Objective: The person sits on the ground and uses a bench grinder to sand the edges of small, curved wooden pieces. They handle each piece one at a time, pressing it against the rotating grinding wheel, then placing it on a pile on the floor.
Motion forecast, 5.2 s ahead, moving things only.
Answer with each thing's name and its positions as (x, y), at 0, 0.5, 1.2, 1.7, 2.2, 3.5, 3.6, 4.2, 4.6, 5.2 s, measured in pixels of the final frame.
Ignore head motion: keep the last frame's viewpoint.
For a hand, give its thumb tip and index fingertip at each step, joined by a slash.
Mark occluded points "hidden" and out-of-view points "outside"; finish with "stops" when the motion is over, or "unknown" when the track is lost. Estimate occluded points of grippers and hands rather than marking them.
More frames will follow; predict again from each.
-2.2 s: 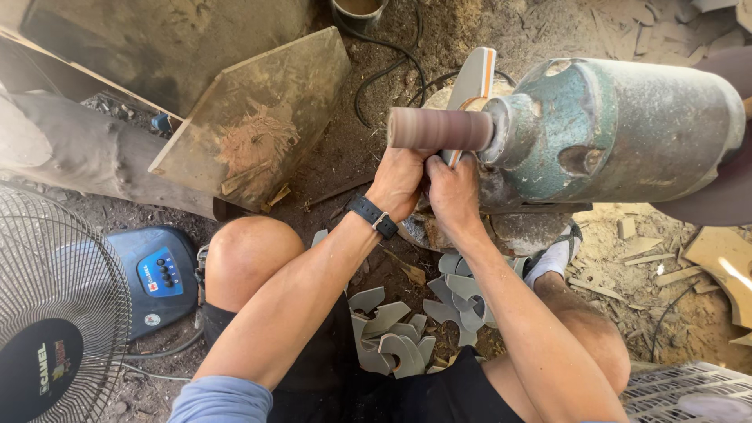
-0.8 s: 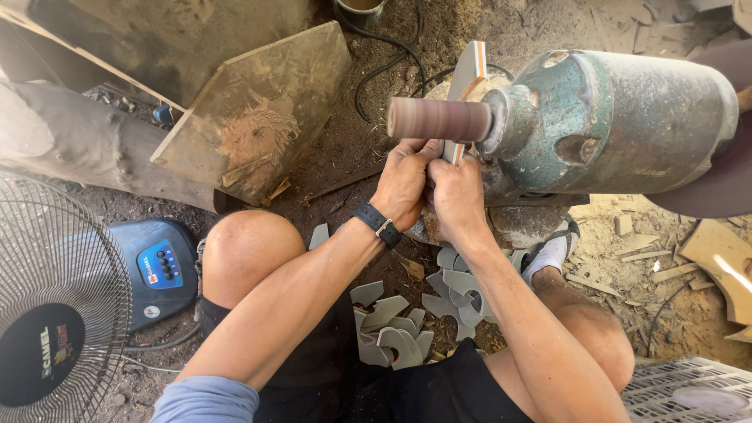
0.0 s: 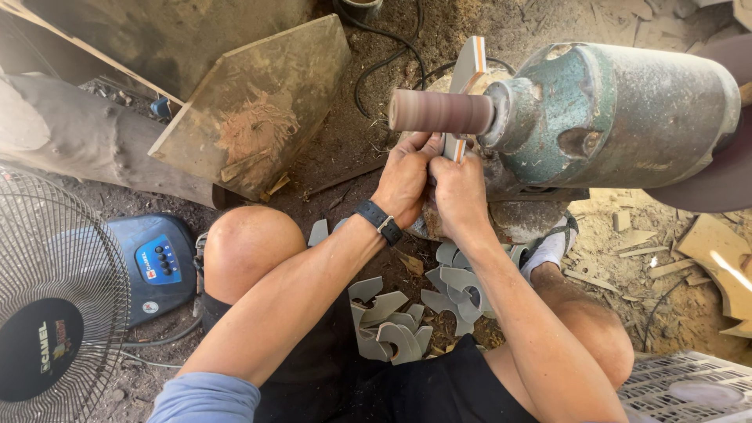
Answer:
curved gray wooden piece with orange-striped edge: (465, 87) (479, 79) (441, 169) (449, 139) (442, 174) (434, 176) (434, 185) (403, 243) (426, 178) (443, 167)
left hand: (438, 136)/(452, 135) (443, 122)/(444, 116) (428, 121)/(439, 114) (432, 112)/(441, 106) (437, 138)/(450, 130) (437, 135)/(452, 127) (436, 141)/(452, 134) (432, 210)/(428, 200) (382, 161)/(383, 142) (427, 131)/(433, 116)
right hand: (434, 161)/(436, 171) (438, 146)/(434, 148) (439, 186)/(436, 191) (445, 168)/(462, 176) (446, 188)/(463, 196) (440, 191)/(458, 198) (441, 200)/(459, 206) (456, 218)/(453, 197) (469, 209)/(470, 194) (428, 181)/(433, 197)

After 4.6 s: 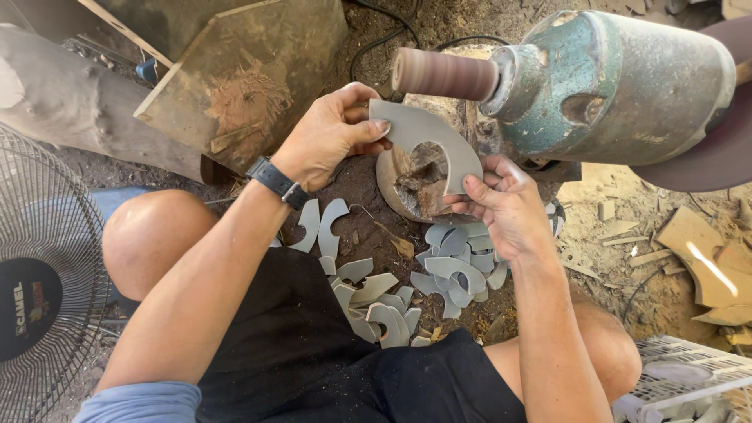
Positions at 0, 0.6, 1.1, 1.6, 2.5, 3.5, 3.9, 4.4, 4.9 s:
curved gray wooden piece with orange-striped edge: (432, 129) (447, 124) (452, 106) (456, 101) (441, 129) hidden hidden (423, 286) (423, 286)
left hand: (385, 122)/(386, 105) (430, 99)/(437, 84) (439, 87)/(441, 82) (440, 81)/(443, 79) (423, 98)/(430, 94) (416, 248)/(422, 232) (378, 219)/(384, 209) (378, 285)/(381, 276) (369, 274)/(375, 264)
right hand: (467, 177)/(468, 165) (429, 145)/(433, 161) (430, 120)/(430, 133) (435, 120)/(431, 126) (422, 161)/(427, 171) (324, 171)/(343, 149) (381, 196)/(399, 169) (448, 265)/(466, 245) (433, 247)/(444, 227)

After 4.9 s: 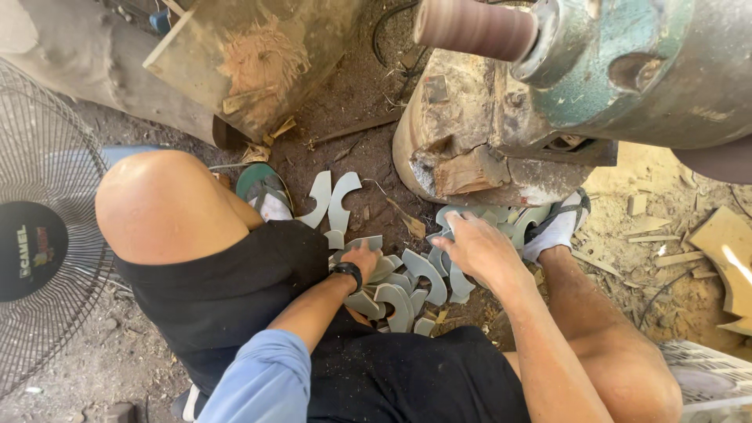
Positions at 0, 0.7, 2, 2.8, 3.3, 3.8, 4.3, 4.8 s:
curved gray wooden piece with orange-striped edge: (364, 246) (413, 169) (502, 19) (508, 21) (511, 21) (503, 17) (493, 24) (518, 21)
left hand: (370, 262)/(378, 253) (390, 140)/(395, 134) (464, 65)/(465, 58) (466, 63)/(469, 56) (468, 67)/(469, 67) (464, 75)/(472, 86) (461, 81)/(476, 68) (469, 71)/(471, 76)
right hand: (437, 240)/(451, 220) (425, 201)/(439, 185) (455, 94)/(451, 103) (459, 91)/(450, 98) (460, 93)/(451, 98) (457, 101)/(453, 110) (454, 111)/(456, 120) (466, 93)/(460, 88)

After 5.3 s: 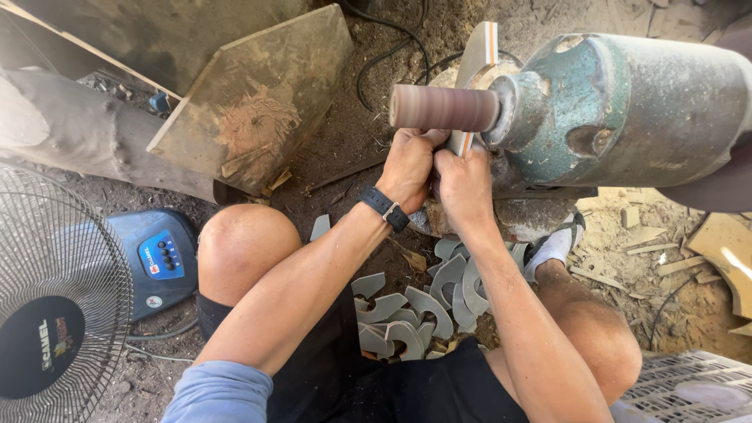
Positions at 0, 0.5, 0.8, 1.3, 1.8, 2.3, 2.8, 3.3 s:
curved gray wooden piece with orange-striped edge: (475, 73) (448, 153) (461, 135) (465, 158) (463, 164) (467, 143) (460, 173) (418, 209)
left hand: (446, 126)/(455, 129) (435, 125)/(445, 123) (442, 117)/(446, 108) (447, 129)/(456, 118) (445, 136)/(457, 126) (453, 116)/(464, 109) (444, 144)/(461, 136) (430, 187)/(430, 183)
right hand: (442, 154)/(439, 163) (437, 181)/(436, 182) (450, 169)/(469, 170) (454, 181)/(472, 184) (454, 185)/(471, 187) (451, 178)/(466, 173) (450, 198)/(466, 202) (457, 195)/(460, 176)

